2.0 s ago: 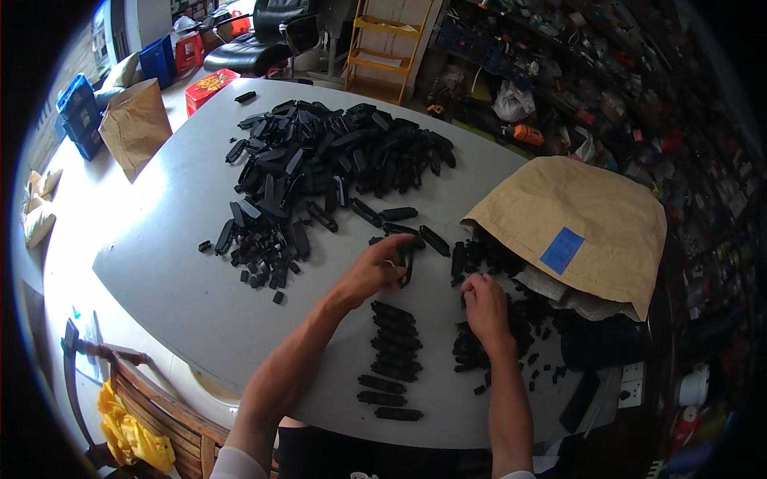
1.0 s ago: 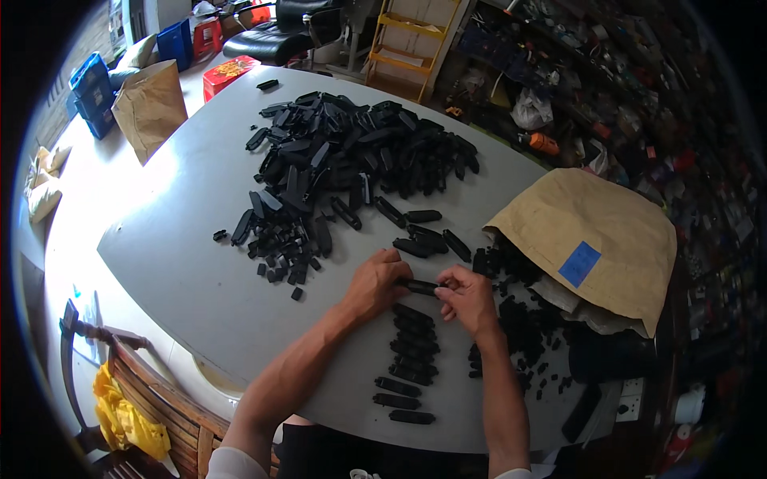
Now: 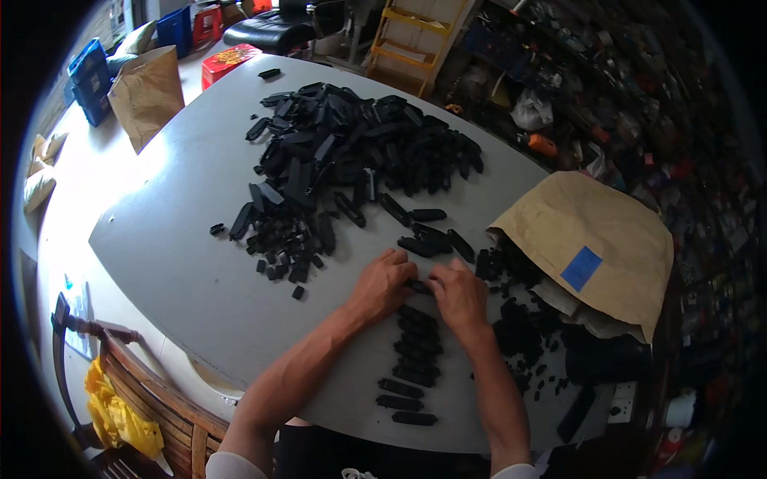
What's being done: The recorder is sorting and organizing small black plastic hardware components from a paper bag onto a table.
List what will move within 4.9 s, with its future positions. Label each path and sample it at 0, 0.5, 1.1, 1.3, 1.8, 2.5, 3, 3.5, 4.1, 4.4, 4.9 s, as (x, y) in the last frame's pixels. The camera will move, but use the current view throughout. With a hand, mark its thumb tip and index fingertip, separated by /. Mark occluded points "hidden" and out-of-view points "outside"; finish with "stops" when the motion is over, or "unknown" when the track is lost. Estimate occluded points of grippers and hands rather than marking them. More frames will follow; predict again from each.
black oblong plastic casing: (418, 286) (418, 291) (423, 288) (425, 290) (419, 289) (415, 289) (410, 312) stops
black oblong plastic casing: (417, 247) (417, 247) (417, 247) (417, 247) (417, 247) (417, 247) (417, 247) (435, 271) (431, 272) (431, 279) (429, 283)
small black plastic clip: hidden hidden (490, 396) (491, 395) (431, 293) hidden hidden hidden hidden hidden hidden
small black plastic insert: hidden hidden hidden hidden hidden hidden hidden (476, 288) (469, 290) (464, 292) (443, 278)
left hand: (408, 292)/(413, 280) (402, 297)/(408, 283) (404, 293)/(410, 277) (405, 294)/(411, 278) (405, 295)/(411, 279) (405, 294)/(406, 281) (394, 260)/(405, 246) (415, 270)/(414, 259) (419, 270)/(429, 261) (417, 283)/(424, 270) (415, 286)/(417, 274)
right hand: (431, 281)/(441, 282) (429, 287)/(432, 286) (498, 400)/(500, 388) (492, 401)/(497, 392) (435, 293)/(434, 290) (419, 282)/(435, 278) (410, 299)/(422, 295) (476, 292)/(481, 281) (469, 287)/(470, 279) (465, 284)/(465, 279) (446, 272)/(445, 275)

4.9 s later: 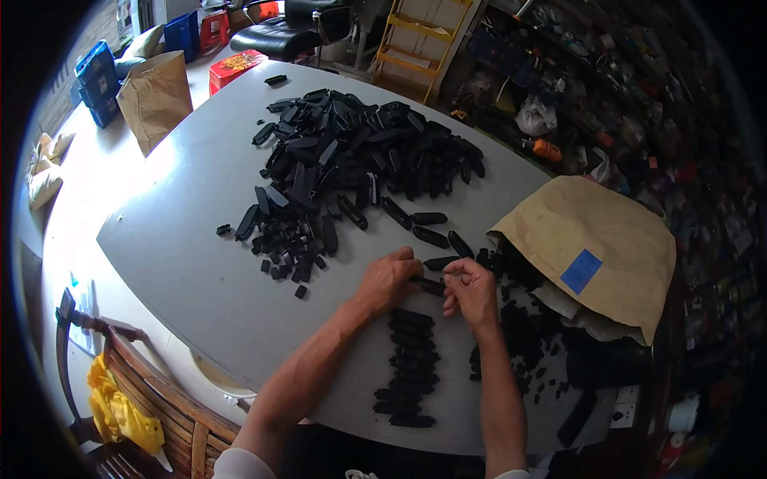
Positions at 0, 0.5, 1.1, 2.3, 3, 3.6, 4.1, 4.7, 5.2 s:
left hand: (416, 288)/(418, 276) (417, 290)/(418, 278) (411, 293)/(417, 280) (417, 292)/(421, 275) (415, 291)/(420, 277) (408, 290)/(416, 274) (403, 293)/(414, 274) (433, 267)/(431, 255) (423, 259)/(431, 238)
right hand: (446, 274)/(445, 278) (438, 279)/(445, 276) (441, 282)/(435, 283) (519, 376)/(524, 369) (425, 278)/(427, 277) (416, 281)/(428, 275) (483, 302)/(486, 295) (485, 299)/(492, 289) (477, 296)/(481, 285)

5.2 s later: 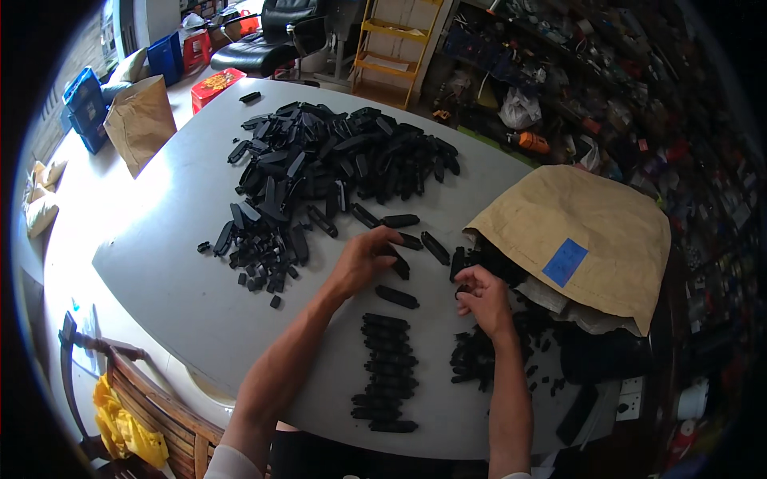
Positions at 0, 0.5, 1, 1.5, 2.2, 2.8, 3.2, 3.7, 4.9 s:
black oblong plastic casing: (397, 262) (398, 270) (396, 268) (400, 274) (400, 281) (402, 281) (399, 281) (392, 276) (404, 300)
small black plastic insert: (463, 290) (417, 270) (416, 269) hidden hidden hidden hidden hidden hidden
small black plastic clip: hidden hidden hidden hidden (493, 413) (494, 404) (415, 290) hidden hidden
left hand: (398, 262)/(405, 241) (392, 280)/(397, 266) (394, 279)/(397, 266) (390, 283)/(398, 267) (384, 286)/(396, 269) (380, 280)/(389, 261) (386, 286)/(392, 269) (392, 285)/(394, 272) (430, 247)/(437, 243)
right hand: (458, 296)/(462, 285) (413, 277)/(418, 267) (410, 275)/(415, 264) (415, 270)/(419, 265) (477, 324)/(480, 322) (493, 409)/(499, 404) (423, 293)/(422, 293) (402, 271)/(410, 268) (493, 291)/(494, 292)

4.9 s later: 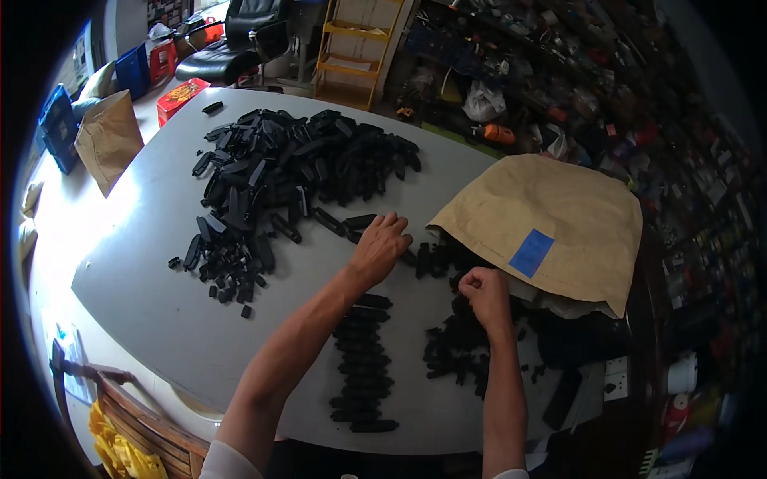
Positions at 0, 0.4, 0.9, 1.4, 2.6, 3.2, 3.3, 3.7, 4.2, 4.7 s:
black oblong plastic casing: (405, 255) (389, 274) (381, 276) (378, 274) (372, 276) (380, 279) (377, 279) (380, 279) (372, 275) (374, 278)
small black plastic insert: hidden (462, 280) (429, 273) (415, 279) hidden hidden hidden hidden hidden hidden
left hand: (397, 246)/(404, 241) (379, 278)/(382, 266) (370, 284)/(373, 267) (370, 283)/(371, 267) (363, 285)/(369, 269) (364, 281)/(367, 267) (364, 283)/(367, 267) (369, 283)/(369, 267) (372, 283)/(366, 270) (370, 285)/(363, 271)
right hand: (465, 285)/(466, 286) (462, 289)/(470, 288) (425, 284)/(428, 269) (421, 287)/(416, 271) (395, 283)/(396, 279) (499, 367)/(505, 368) (502, 366)/(506, 367) (408, 278)/(405, 278) (376, 272)/(384, 266) (373, 276)/(385, 270)

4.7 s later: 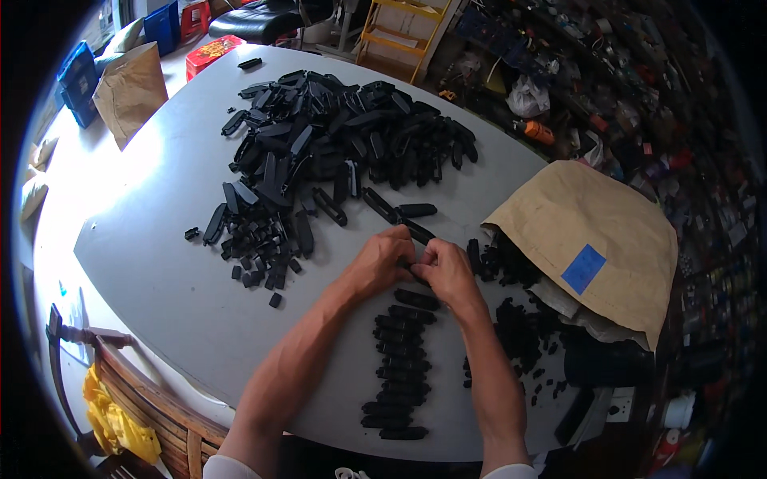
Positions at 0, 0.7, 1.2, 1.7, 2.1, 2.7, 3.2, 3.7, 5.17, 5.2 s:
black oblong plastic casing: (418, 274) (421, 275) (418, 272) (424, 277) (424, 280) (422, 290) stops
black oblong plastic casing: (419, 232) (419, 232) (419, 232) (419, 232) (419, 232) (421, 234) (416, 236) (426, 257) stops
small black plastic insert: hidden hidden hidden hidden hidden hidden (482, 281) (451, 258) hidden hidden
left hand: (409, 279)/(405, 263) (408, 280)/(405, 261) (410, 280)/(408, 262) (407, 280)/(408, 262) (402, 278)/(407, 261) (408, 251)/(426, 231) (410, 237)/(417, 223) (409, 267)/(414, 247) stops
right hand: (412, 269)/(426, 264) (414, 269)/(423, 265) (420, 263)/(425, 262) (423, 266)/(432, 264) (417, 270)/(431, 270) (489, 281)/(495, 274) (484, 285)/(488, 283) (446, 264)/(449, 252) (440, 252)/(444, 247) (442, 253)/(445, 248)

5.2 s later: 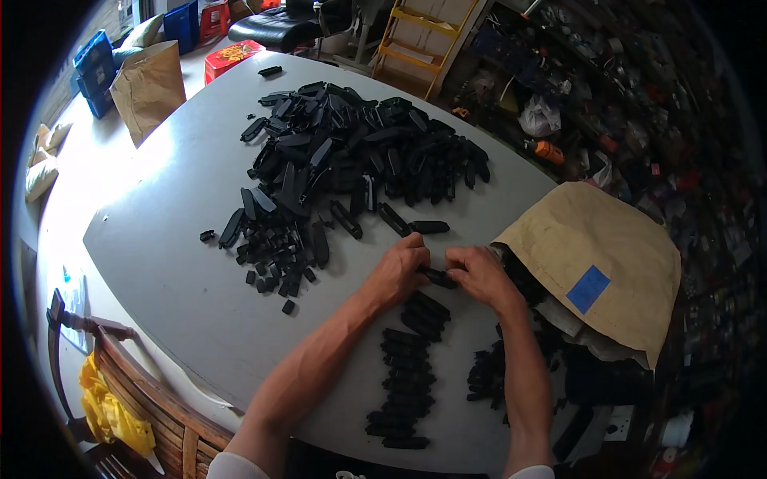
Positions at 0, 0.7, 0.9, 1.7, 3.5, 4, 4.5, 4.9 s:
right hand: (452, 270)/(455, 265) (455, 266)/(454, 265) (445, 270)/(446, 270) (550, 401)/(549, 403) (441, 259)/(442, 263) (438, 268)/(440, 269) (434, 273)/(451, 269) (475, 281)/(490, 283)

